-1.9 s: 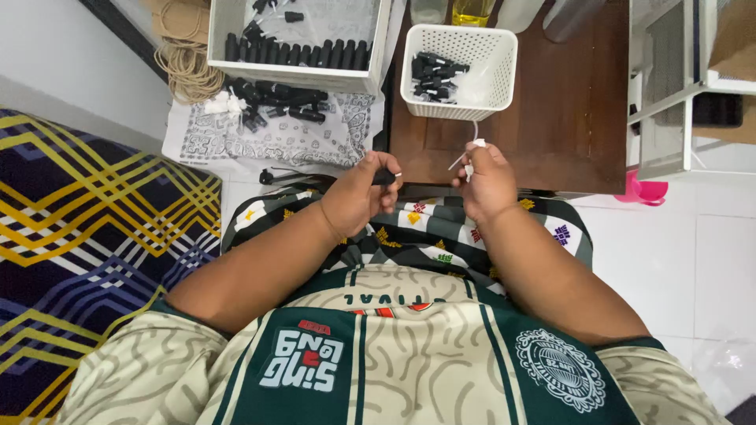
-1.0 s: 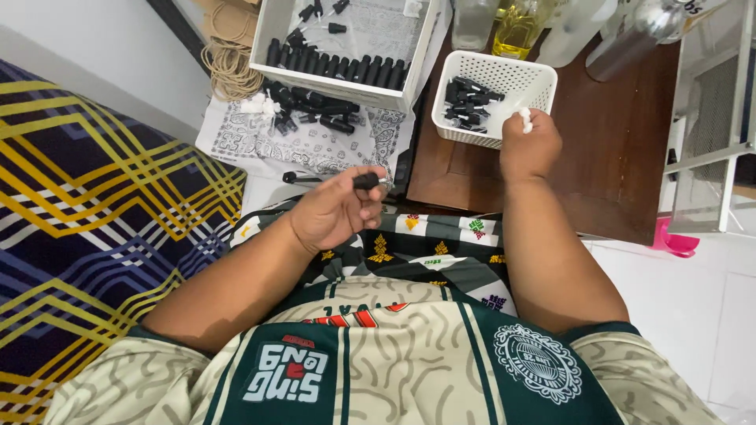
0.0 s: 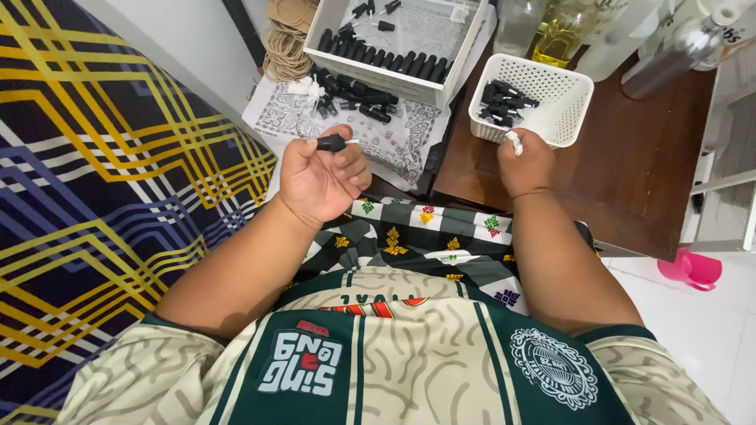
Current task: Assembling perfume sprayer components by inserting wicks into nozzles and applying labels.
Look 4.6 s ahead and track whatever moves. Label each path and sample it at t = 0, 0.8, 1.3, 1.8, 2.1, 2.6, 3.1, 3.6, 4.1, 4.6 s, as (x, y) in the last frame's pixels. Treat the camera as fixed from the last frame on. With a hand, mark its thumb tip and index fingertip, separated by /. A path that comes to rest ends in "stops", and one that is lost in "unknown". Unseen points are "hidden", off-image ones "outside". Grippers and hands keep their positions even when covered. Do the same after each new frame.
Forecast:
black sprayer nozzle: (333, 143) (332, 148) (345, 148) (406, 151) (450, 121) (500, 111) hidden hidden hidden hidden
crumpled white tissue: (515, 142) (507, 144) (506, 144) (534, 155) (548, 165) (531, 178) (544, 162) (526, 195) (581, 203) (562, 199)
left hand: (315, 144)/(346, 133) (314, 149)/(346, 137) (327, 150)/(357, 138) (402, 148)/(412, 132) (458, 136)/(447, 114) (500, 114)/(501, 107) (511, 75)/(559, 79) (531, 123)/(573, 134) (391, 132)/(375, 113) (365, 129)/(361, 122)
right hand: (507, 138)/(508, 133) (500, 142)/(500, 138) (498, 144)/(498, 142) (526, 155)/(525, 152) (537, 167)/(542, 157) (539, 189)/(525, 170) (540, 176)/(550, 150) (524, 203)/(526, 187) (584, 201)/(577, 203) (565, 194)/(559, 200)

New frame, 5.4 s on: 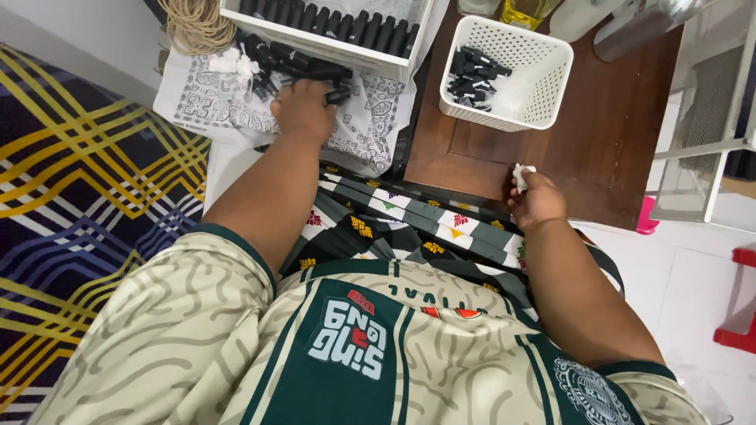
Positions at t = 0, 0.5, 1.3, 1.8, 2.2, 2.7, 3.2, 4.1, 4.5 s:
crumpled white tissue: (522, 177) (516, 158) (492, 230) (504, 228) (492, 229) (516, 260) (482, 253) (454, 246) (471, 217)
slim black perfume bottle: (335, 96) (353, 120) (483, 203) (479, 223) (469, 226) (512, 238) (497, 210) (469, 207) (459, 210)
left hand: (331, 104)/(321, 92) (345, 130)/(350, 106) (476, 235)/(480, 187) (485, 262)/(478, 203) (459, 250)/(473, 212) (486, 251)/(512, 203) (483, 227)/(492, 190) (448, 214)/(459, 192) (447, 217)/(453, 199)
right hand: (523, 170)/(526, 171) (521, 159)/(523, 154) (489, 241)/(493, 234) (505, 232)/(508, 220) (493, 237)/(495, 224) (515, 267)/(524, 260) (481, 257)/(489, 255) (455, 249)/(456, 246) (473, 223)/(473, 216)

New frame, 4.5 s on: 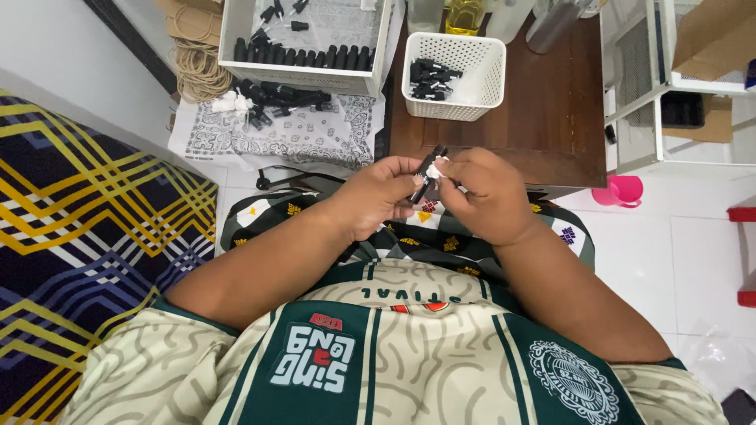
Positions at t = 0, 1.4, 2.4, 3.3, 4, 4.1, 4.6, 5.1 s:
crumpled white tissue: (435, 170) (500, 148) (482, 143) (483, 141) (483, 138) (484, 140) (489, 144) (498, 147)
slim black perfume bottle: (428, 172) (346, 111) (323, 62) (315, 61) hidden hidden hidden hidden
sprayer pump with clear tube: hidden hidden hidden hidden (257, 132) (252, 129) (231, 125) (249, 115)
left hand: (419, 181)/(423, 168) (347, 117)/(347, 112) (324, 69)/(314, 63) (325, 63)/(312, 50) (270, 136)/(259, 131) (261, 137)/(255, 137) (230, 130)/(232, 120) (252, 119)/(247, 112)
right hand: (438, 176)/(436, 169) (500, 144)/(504, 143) (485, 135)/(489, 138) (485, 135)/(490, 138) (484, 133)/(488, 135) (486, 135)/(489, 138) (490, 140)/(493, 142) (500, 143)/(505, 143)

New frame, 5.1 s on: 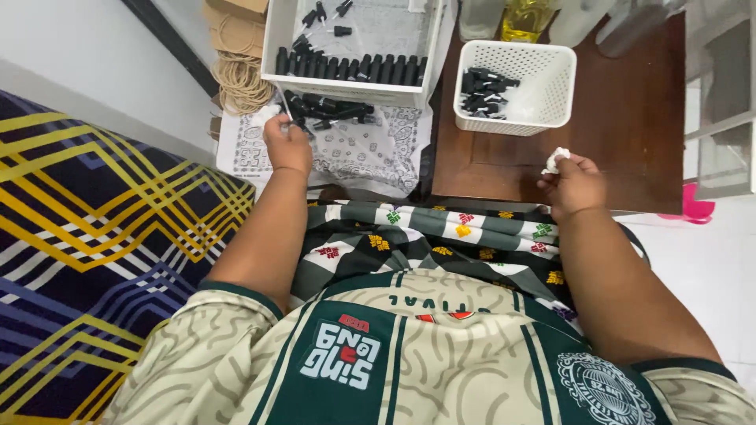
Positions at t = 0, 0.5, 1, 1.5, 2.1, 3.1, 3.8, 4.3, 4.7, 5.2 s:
crumpled white tissue: (555, 161) (560, 162) (510, 169) (488, 212) (533, 202) (502, 196) (477, 239) (479, 244) (467, 230) (453, 213)
sprayer pump with clear tube: (288, 123) (307, 132) (416, 156) (478, 212) (485, 235) (467, 217) (458, 197) (467, 205) (465, 207) (452, 211)
black sprayer collar: hidden hidden hidden hidden hidden hidden (464, 211) (477, 218) (470, 211) (404, 174)
left hand: (290, 127)/(286, 120) (315, 147)/(295, 133) (416, 157)/(420, 154) (480, 213)/(479, 222) (481, 235)/(479, 243) (466, 216)/(466, 221) (462, 194)/(467, 177) (475, 200)/(481, 199) (456, 186)/(462, 198) (453, 190)/(448, 205)
right hand: (558, 157)/(564, 156) (561, 160)/(568, 158) (513, 169)/(512, 148) (486, 209)/(484, 197) (531, 199)/(530, 189) (503, 193)/(501, 187) (467, 218)/(469, 226) (463, 228)/(492, 241) (456, 217)/(488, 221) (444, 223)/(471, 223)

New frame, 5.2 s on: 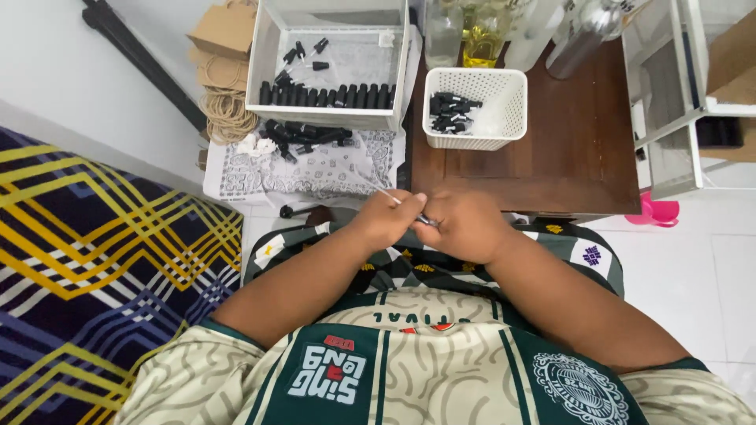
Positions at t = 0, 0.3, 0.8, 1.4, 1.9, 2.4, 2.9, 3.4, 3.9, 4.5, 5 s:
crumpled white tissue: (421, 219) (414, 211) (415, 192) (416, 215) (438, 224) (465, 193) (480, 199) (479, 197) (476, 197) (472, 204) (469, 205)
sprayer pump with clear tube: (421, 217) (420, 207) (419, 189) (408, 188) (430, 202) (411, 181) (456, 211) (468, 202) (464, 199) (456, 204) (457, 205)
black sprayer collar: (376, 187) (347, 174) (338, 163) (339, 148) stops
left hand: (422, 199)/(419, 214) (344, 165)/(348, 177) (349, 165)/(347, 176) (394, 186)/(415, 171) (421, 197)/(431, 187) (426, 185)/(418, 177) (467, 222)/(455, 211) (470, 202)/(464, 203) (462, 197)/(463, 194) (459, 205)/(456, 196) (462, 208)/(460, 196)
right hand: (412, 228)/(438, 227) (411, 217)/(433, 218) (397, 194)/(412, 196) (409, 189)/(419, 212) (430, 194)/(432, 218) (468, 199)/(468, 184) (482, 202)/(485, 189) (474, 201)/(473, 183) (471, 205)/(468, 197) (468, 215)/(464, 199) (466, 212)/(464, 203)

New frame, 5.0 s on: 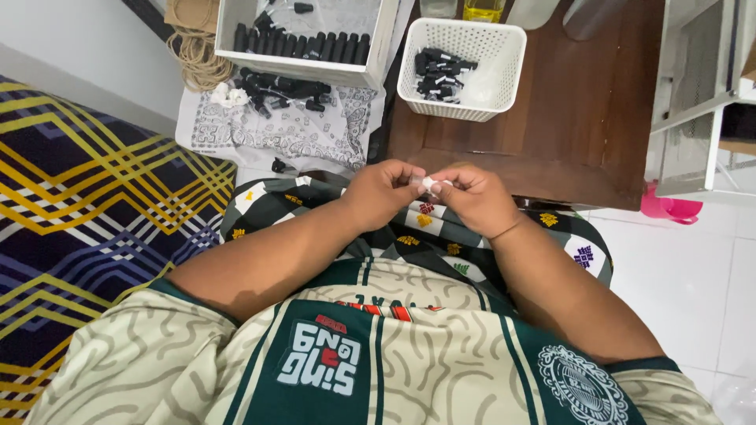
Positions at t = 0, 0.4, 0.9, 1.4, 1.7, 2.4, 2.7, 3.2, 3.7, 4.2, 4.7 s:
crumpled white tissue: (432, 184) (435, 176) (428, 186) (434, 189) (431, 192) (428, 179) (428, 179) (425, 177) (411, 186) (391, 209) (373, 210)
sprayer pump with clear tube: (418, 183) (417, 179) (413, 184) (416, 187) (416, 190) (413, 180) (412, 179) (408, 176) (393, 185) hidden hidden
left hand: (421, 188)/(423, 174) (421, 187)/(423, 172) (420, 193)/(423, 177) (425, 196)/(429, 183) (423, 197)/(430, 184) (421, 191)/(423, 177) (418, 183)/(419, 172) (422, 185)/(421, 170) (392, 181)/(410, 177) (380, 200)/(381, 216) (366, 203)/(372, 212)
right hand: (428, 192)/(427, 182) (432, 180)/(433, 167) (426, 189)/(424, 180) (436, 188)/(424, 181) (435, 193)/(424, 190) (426, 181)/(428, 173) (424, 183)/(421, 169) (425, 179)/(421, 175) (418, 194)/(414, 178) (402, 215)/(398, 203) (380, 214)/(380, 201)

